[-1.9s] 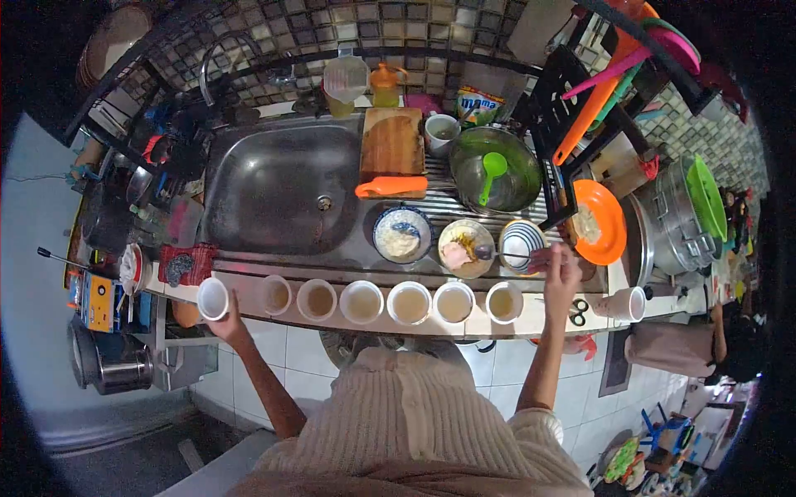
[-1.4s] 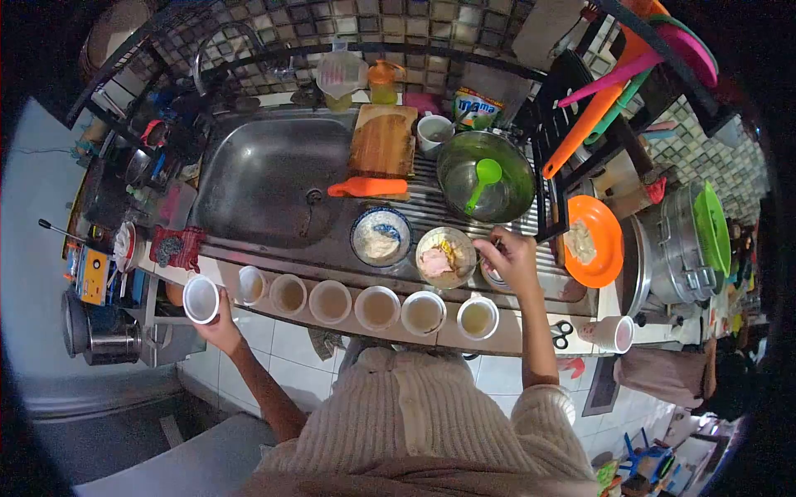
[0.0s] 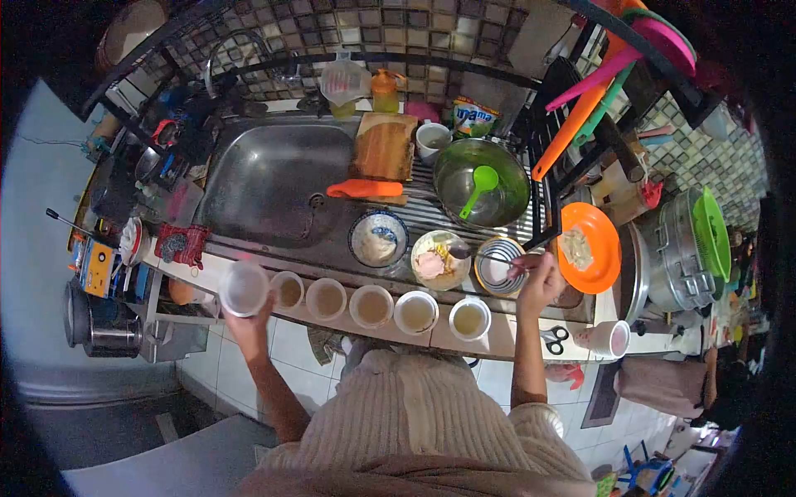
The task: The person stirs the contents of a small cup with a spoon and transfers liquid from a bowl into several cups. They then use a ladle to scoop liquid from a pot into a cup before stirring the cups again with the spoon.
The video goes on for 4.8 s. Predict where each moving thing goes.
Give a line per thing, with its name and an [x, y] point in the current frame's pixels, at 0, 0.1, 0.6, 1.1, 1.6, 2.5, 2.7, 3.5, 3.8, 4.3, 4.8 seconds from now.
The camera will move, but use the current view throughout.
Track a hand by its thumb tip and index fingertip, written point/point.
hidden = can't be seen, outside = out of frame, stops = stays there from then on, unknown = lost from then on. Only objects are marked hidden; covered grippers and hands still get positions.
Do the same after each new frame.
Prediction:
small white plastic cup: [244, 290] [277, 289] [368, 313] [305, 322] [237, 321] [224, 274] stops
long metal spoon: [485, 257] [490, 257] [401, 323] [276, 340] [204, 328] [205, 277] stops
left hand: [268, 292]/[237, 277] [306, 304]/[274, 274] [384, 341]/[361, 289] [320, 346]/[300, 296] [252, 344]/[236, 299] [241, 280]/[210, 251] [237, 287]/[217, 252] [232, 287]/[220, 257] stops
right hand: [543, 254]/[524, 263] [566, 260]/[540, 263] [537, 375]/[510, 353] [313, 428]/[322, 388] [212, 352]/[213, 337] [206, 279]/[208, 273] [207, 274]/[209, 268] [201, 267]/[205, 262] [201, 277]/[205, 273] [205, 281]/[211, 276] [204, 267]/[211, 264]

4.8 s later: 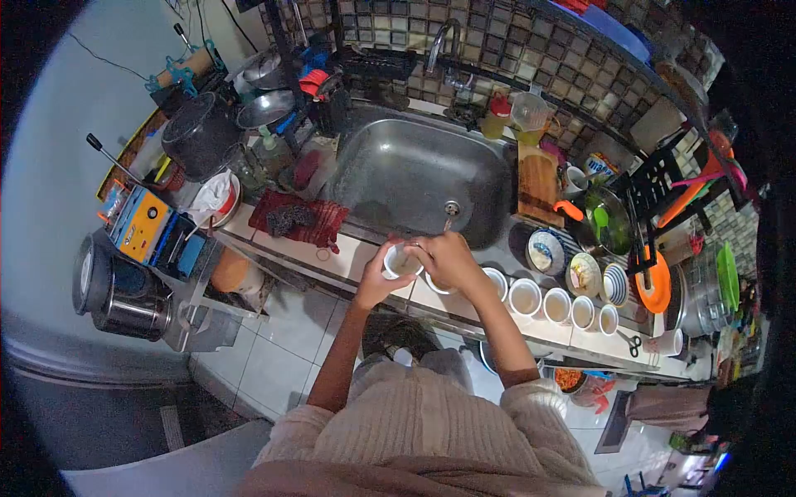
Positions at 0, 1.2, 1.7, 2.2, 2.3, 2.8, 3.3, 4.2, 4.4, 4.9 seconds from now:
long metal spoon: [405, 257] [403, 254] [409, 256] [414, 271] [415, 272] [417, 269] [419, 265] [412, 272] [414, 261] [414, 270]
right hand: [410, 249]/[411, 246] [399, 232]/[403, 233] [415, 235]/[420, 233] [437, 297]/[431, 288] [436, 294]/[431, 288] [408, 252]/[409, 248] [431, 287]/[435, 278] [429, 282]/[426, 274] [428, 273]/[428, 263] [426, 279]/[425, 271]

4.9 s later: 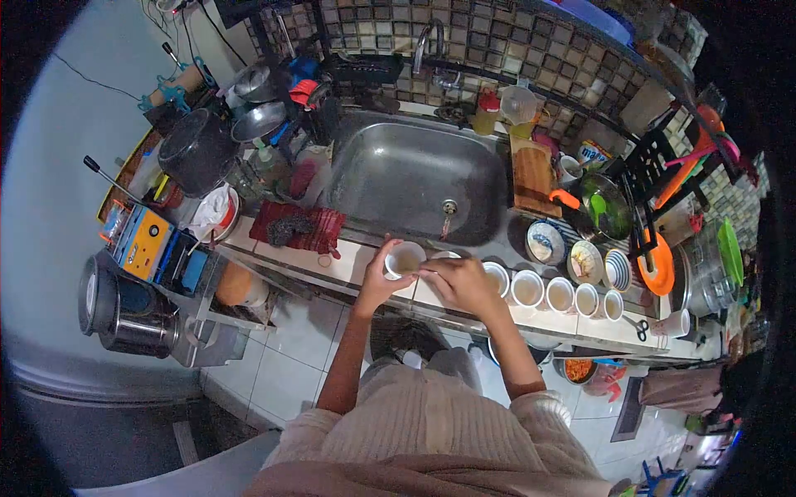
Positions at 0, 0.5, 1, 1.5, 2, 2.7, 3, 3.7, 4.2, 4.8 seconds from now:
long metal spoon: [414, 268] [436, 281] [444, 269] [531, 270] [648, 292] [638, 283] [631, 275] [634, 279] [630, 281] [636, 291]
left hand: [414, 276]/[398, 241] [415, 279]/[403, 243] [415, 277]/[404, 242] [409, 277]/[397, 237] [375, 243]/[353, 227] [475, 235]/[460, 216] [477, 246]/[459, 228] [498, 253]/[477, 234] [502, 261]/[482, 243] [504, 268]/[487, 249]
right hand: [427, 276]/[425, 269] [459, 311]/[457, 302] [479, 305]/[473, 297] [580, 308]/[564, 300] [682, 329]/[674, 325] [660, 286]/[655, 288] [654, 276]/[648, 276] [658, 279]/[652, 279] [663, 285]/[654, 288] [679, 288]/[668, 292]

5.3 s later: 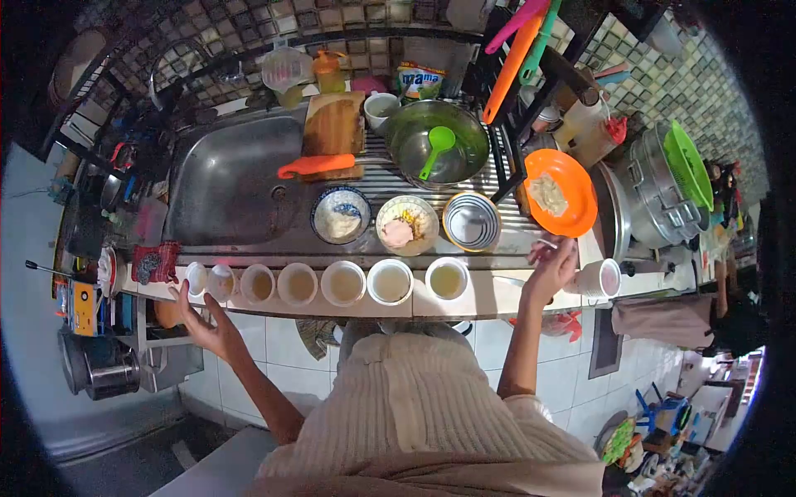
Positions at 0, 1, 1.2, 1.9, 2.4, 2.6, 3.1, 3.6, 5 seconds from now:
long metal spoon: [500, 234] [495, 244] [485, 271] [458, 268] [457, 266] [460, 265] [472, 266] [477, 274] [389, 273]
right hand: [572, 240]/[556, 236] [568, 237]/[549, 245] [543, 259]/[531, 265] [467, 266]/[470, 263] [471, 255]/[473, 256] [476, 250]/[477, 253] [495, 254]/[493, 258] [536, 277]/[522, 289] [388, 258]/[395, 253]

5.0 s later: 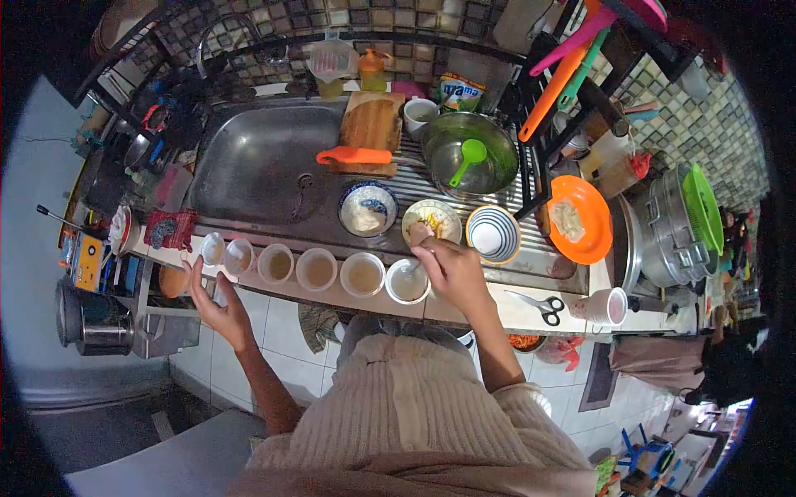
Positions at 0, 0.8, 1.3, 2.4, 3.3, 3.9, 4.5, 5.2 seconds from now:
long metal spoon: [413, 268] [414, 269] [422, 277] [359, 264] [351, 275] [342, 268] [344, 266] [359, 271]
left hand: [219, 272]/[199, 257] [225, 263]/[205, 248] [219, 264]/[200, 250] [200, 287]/[183, 275] [352, 294]/[358, 256] [357, 289]/[364, 263] stops
right hand: [415, 254]/[421, 250] [419, 254]/[424, 251] [437, 278]/[444, 271] [361, 252]/[367, 249] [361, 260]/[370, 263] [354, 250]/[364, 256] [355, 245]/[364, 255] [376, 242]/[387, 258]

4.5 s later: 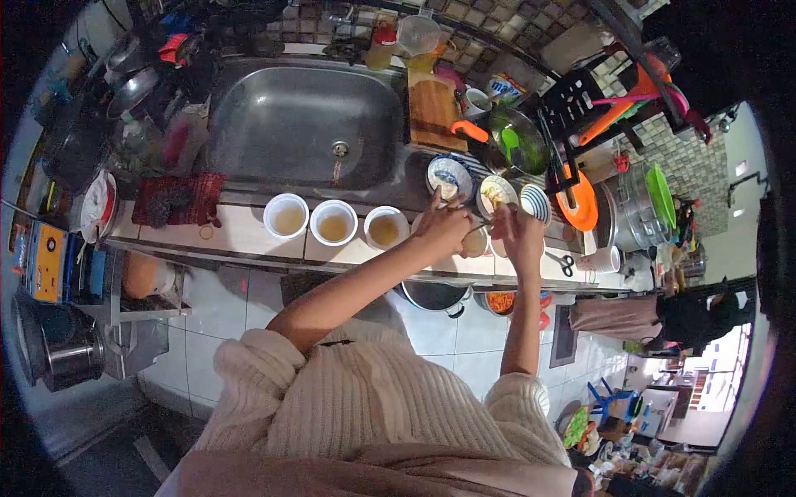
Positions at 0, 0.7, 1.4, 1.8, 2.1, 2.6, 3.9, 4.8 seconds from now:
long metal spoon: [480, 226] [484, 232] [487, 229] [483, 233] [488, 232] [485, 235] [510, 242] [444, 232]
left hand: [458, 256]/[464, 228] [456, 254]/[462, 230] [457, 255]/[463, 229] [459, 258]/[462, 229] [459, 258]/[464, 227] [458, 257]/[463, 229] [437, 240]/[441, 196] [422, 255]/[439, 211]
right hand: [500, 208]/[499, 217] [512, 206]/[509, 219] [515, 214]/[509, 224] [507, 217]/[503, 227] [519, 211]/[511, 220] [511, 214]/[508, 225] [545, 250]/[541, 250] [461, 208]/[462, 212]

